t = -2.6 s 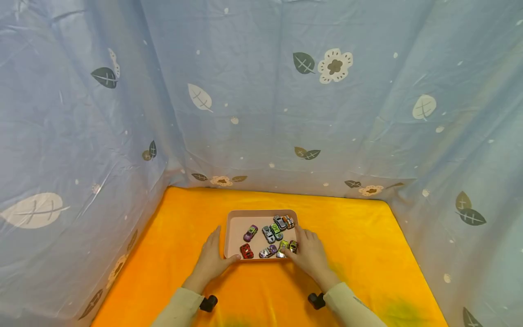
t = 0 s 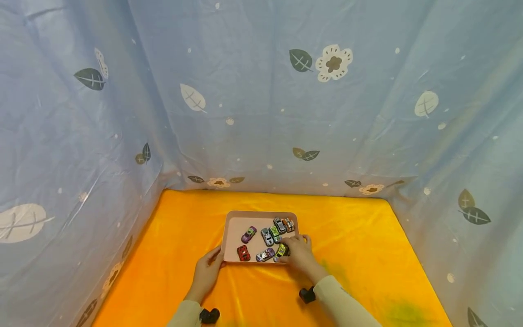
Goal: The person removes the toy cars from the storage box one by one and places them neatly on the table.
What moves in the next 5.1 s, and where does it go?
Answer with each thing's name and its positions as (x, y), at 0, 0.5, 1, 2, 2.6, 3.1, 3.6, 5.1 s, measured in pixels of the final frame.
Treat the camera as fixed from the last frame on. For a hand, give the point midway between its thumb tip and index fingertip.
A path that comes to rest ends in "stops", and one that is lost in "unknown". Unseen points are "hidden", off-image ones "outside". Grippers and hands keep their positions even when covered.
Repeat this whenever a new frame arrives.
lime-yellow and silver toy car: (280, 251) (281, 252) (284, 242) (318, 228) (315, 228) (316, 228) hidden (317, 230)
right hand: (280, 253) (280, 253) (286, 241) (324, 224) (320, 224) (321, 224) (304, 224) (278, 237)

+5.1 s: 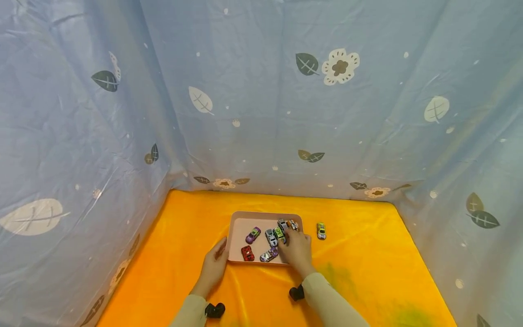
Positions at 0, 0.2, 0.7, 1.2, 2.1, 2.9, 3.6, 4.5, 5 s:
green and blue toy car: (279, 235) (280, 235) (279, 236) (281, 235) (293, 229) (328, 232) (335, 232) stops
right hand: (282, 238) (282, 239) (282, 240) (283, 239) (294, 234) (330, 236) (337, 237) stops

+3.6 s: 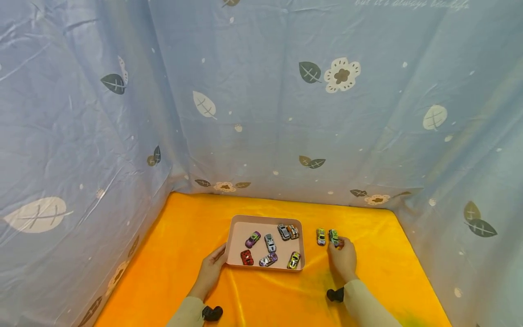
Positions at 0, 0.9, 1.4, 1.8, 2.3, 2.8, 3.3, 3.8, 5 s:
right hand: (337, 242) (334, 244) (335, 243) (337, 241) (338, 242) (338, 242) (319, 235) (294, 231) (284, 234)

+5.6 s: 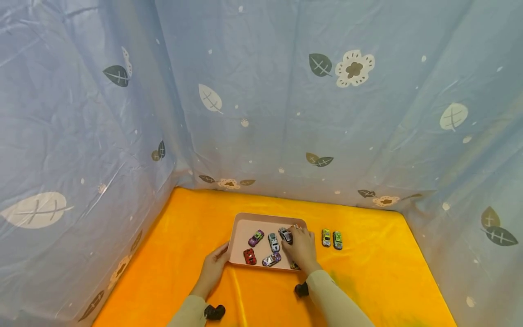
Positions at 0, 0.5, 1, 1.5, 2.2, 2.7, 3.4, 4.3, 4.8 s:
gray and black toy car: (286, 235) (294, 229) (316, 233) (335, 237) (351, 241) stops
right hand: (286, 236) (294, 230) (317, 235) (337, 239) (355, 242) (354, 245) (353, 244) (337, 234) (312, 232)

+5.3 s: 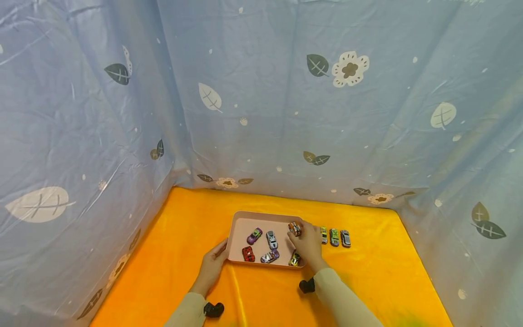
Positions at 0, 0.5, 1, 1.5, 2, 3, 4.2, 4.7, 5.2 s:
orange and white toy car: (295, 229) (295, 229) (294, 232) (292, 232) (297, 229) (323, 229) (359, 239) stops
right hand: (292, 228) (292, 228) (293, 231) (292, 233) (295, 229) (325, 231) (362, 241) stops

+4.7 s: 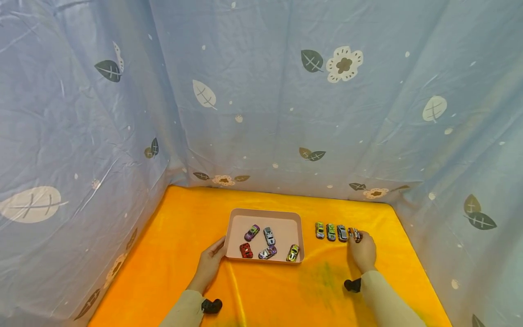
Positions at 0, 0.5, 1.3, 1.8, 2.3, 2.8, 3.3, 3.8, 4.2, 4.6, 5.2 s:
red toy car: (246, 251) (246, 251) (246, 251) (246, 251) (246, 251) (246, 251) (245, 250) (245, 247) (246, 247) (247, 245) (273, 226)
right hand: (357, 237) (356, 237) (330, 224) (284, 231) (260, 237) (251, 241) (247, 246) (244, 248) (244, 251) (245, 250) (270, 226)

